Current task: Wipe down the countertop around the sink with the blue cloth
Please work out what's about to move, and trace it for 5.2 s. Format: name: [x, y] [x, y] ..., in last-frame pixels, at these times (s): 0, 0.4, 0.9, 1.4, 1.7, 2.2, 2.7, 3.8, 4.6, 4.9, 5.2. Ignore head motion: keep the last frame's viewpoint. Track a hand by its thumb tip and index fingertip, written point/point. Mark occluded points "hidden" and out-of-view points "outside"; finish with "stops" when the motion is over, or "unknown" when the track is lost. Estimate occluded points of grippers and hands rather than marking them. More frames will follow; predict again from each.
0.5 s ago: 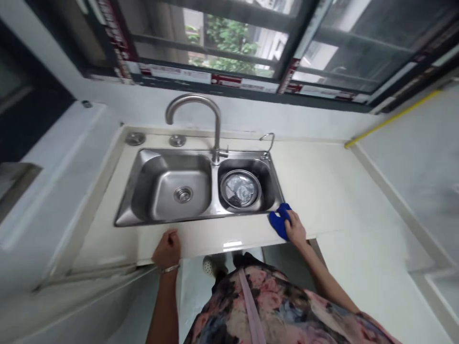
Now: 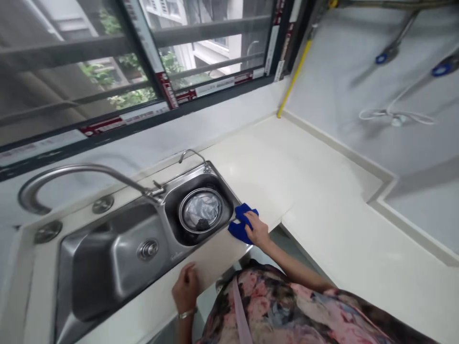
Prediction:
blue cloth: [242, 223] [241, 217] [248, 211] [247, 216] [270, 200] [242, 217] [300, 205] [271, 204] [255, 162] [238, 180] [253, 209]
left hand: [189, 272]/[193, 265] [240, 239]/[245, 238] [246, 223]/[250, 219] [227, 249]/[231, 233] [216, 248]/[215, 229] [226, 237]/[224, 224] [228, 236]/[226, 224] [229, 238]/[226, 225] [227, 243]/[226, 229] [227, 240]/[225, 227] [229, 238]/[226, 225]
right hand: [248, 224]/[244, 214] [244, 223]/[241, 211] [239, 227]/[246, 211] [241, 225]/[249, 210] [265, 207]/[272, 198] [241, 227]/[244, 213] [299, 210]/[306, 204] [272, 213]/[271, 203] [252, 169]/[256, 161] [238, 188]/[236, 178] [256, 215]/[252, 206]

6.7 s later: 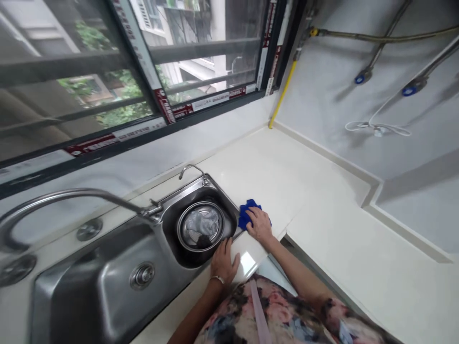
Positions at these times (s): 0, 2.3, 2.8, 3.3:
blue cloth: [248, 214] [161, 187] [183, 180] [198, 167]
left hand: [234, 254]/[230, 239] [174, 183]/[167, 181] [193, 177]/[189, 175] [206, 167]/[203, 162]
right hand: [249, 222]/[244, 212] [301, 240]/[305, 233] unknown

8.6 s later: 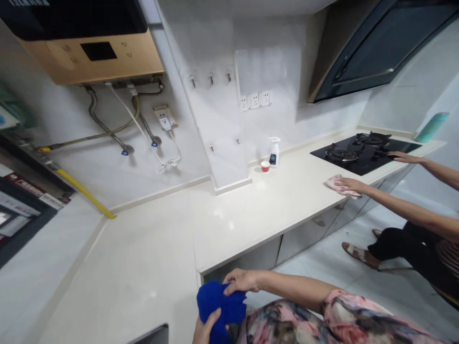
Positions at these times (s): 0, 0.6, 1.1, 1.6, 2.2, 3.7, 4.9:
blue cloth: [220, 308] [201, 245] [214, 243] [221, 251] [183, 271] [204, 221] [163, 263]
right hand: [222, 294]/[222, 289] [204, 230]/[203, 228] [211, 250]/[211, 234] [221, 259]/[220, 248] [182, 280]/[182, 263] [200, 224]/[202, 216] [157, 275]/[146, 268]

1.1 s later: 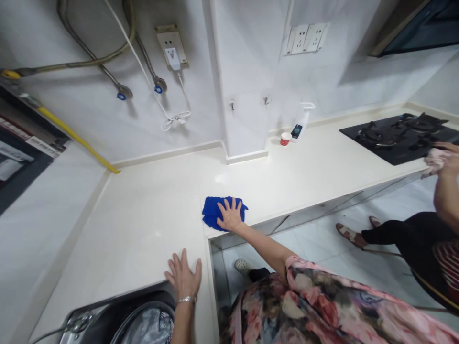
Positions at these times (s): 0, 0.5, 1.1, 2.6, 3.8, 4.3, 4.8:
blue cloth: [222, 212] [229, 220] [190, 233] [211, 188] [169, 224] hidden hidden
left hand: [196, 260]/[184, 252] [197, 254]/[183, 248] [194, 254]/[181, 250] [210, 272]/[197, 255] [223, 272]/[208, 257] [218, 334]/[199, 328] outside
right hand: [218, 219]/[219, 203] [229, 228]/[227, 218] [189, 242]/[188, 227] [207, 191]/[210, 183] [164, 234]/[153, 226] unknown

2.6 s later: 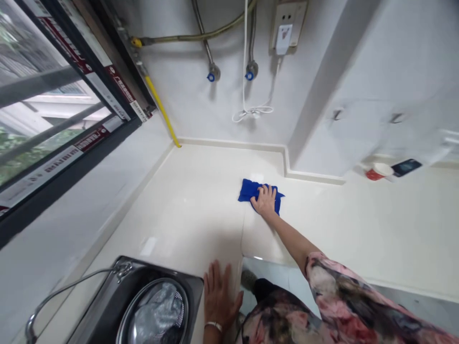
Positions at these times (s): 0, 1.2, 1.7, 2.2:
blue cloth: [259, 195] [208, 213] hidden hidden
left hand: [234, 287]/[228, 264] [249, 299]/[237, 272] outside/[209, 339] outside
right hand: [254, 197]/[259, 188] [202, 221]/[194, 208] unknown

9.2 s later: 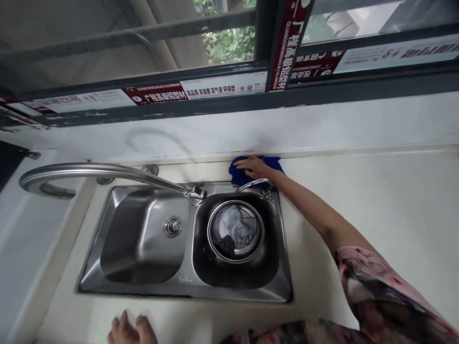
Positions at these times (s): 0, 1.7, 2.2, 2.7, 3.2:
blue cloth: [255, 170] [320, 288] [303, 218] [294, 181] [304, 238]
right hand: [245, 171]/[235, 171] [307, 284]/[294, 266] [291, 213]/[283, 200] [283, 176]/[276, 165] [292, 237]/[280, 227]

